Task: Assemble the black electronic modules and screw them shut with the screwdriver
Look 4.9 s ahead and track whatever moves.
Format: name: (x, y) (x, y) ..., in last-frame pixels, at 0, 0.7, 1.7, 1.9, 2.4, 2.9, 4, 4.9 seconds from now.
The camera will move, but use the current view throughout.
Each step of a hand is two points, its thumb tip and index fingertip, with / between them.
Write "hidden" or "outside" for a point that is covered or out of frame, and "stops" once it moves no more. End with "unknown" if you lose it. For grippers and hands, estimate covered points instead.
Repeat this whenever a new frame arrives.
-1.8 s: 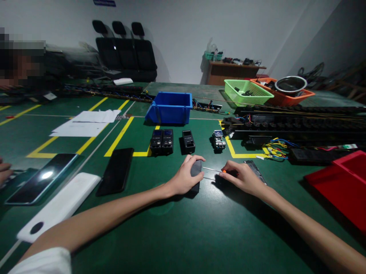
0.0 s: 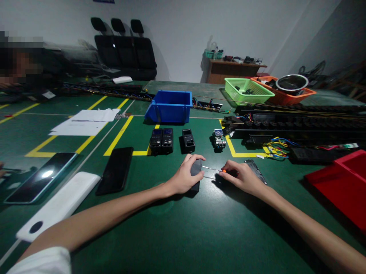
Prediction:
orange and black screwdriver: (224, 171) (224, 171) (224, 172) (223, 172) (222, 172) (223, 172) (222, 181) (222, 183)
left hand: (203, 172)/(206, 161) (202, 172)/(205, 161) (202, 172)/(205, 161) (202, 172)/(205, 161) (202, 171)/(205, 161) (202, 170)/(204, 159) (200, 166)/(199, 157) (201, 165)/(201, 156)
right hand: (220, 174)/(223, 175) (220, 174)/(223, 175) (220, 174)/(223, 176) (220, 174)/(224, 176) (219, 174)/(222, 176) (219, 175)/(221, 175) (219, 186)/(220, 182) (218, 188)/(219, 184)

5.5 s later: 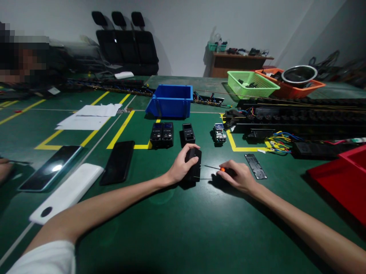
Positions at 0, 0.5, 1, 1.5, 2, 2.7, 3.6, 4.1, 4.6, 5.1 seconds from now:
black box-shaped electronic module: (193, 165) (194, 165) (195, 165) (194, 166) (195, 165) (192, 160) (189, 148) (190, 151) stops
orange and black screwdriver: (223, 170) (225, 161) (225, 157) (222, 156) (224, 154) (224, 153) (222, 148) (224, 153) stops
left hand: (199, 157)/(199, 149) (195, 152)/(199, 149) (198, 155)/(199, 148) (198, 157)/(198, 148) (205, 165)/(199, 148) (203, 158)/(194, 145) (191, 140)/(198, 143) (194, 143)/(196, 144) stops
right hand: (219, 173)/(220, 169) (221, 161)/(223, 165) (223, 162)/(224, 156) (224, 159)/(219, 155) (227, 159)/(226, 154) (228, 158)/(226, 153) (229, 152)/(229, 148) (231, 152)/(231, 152) stops

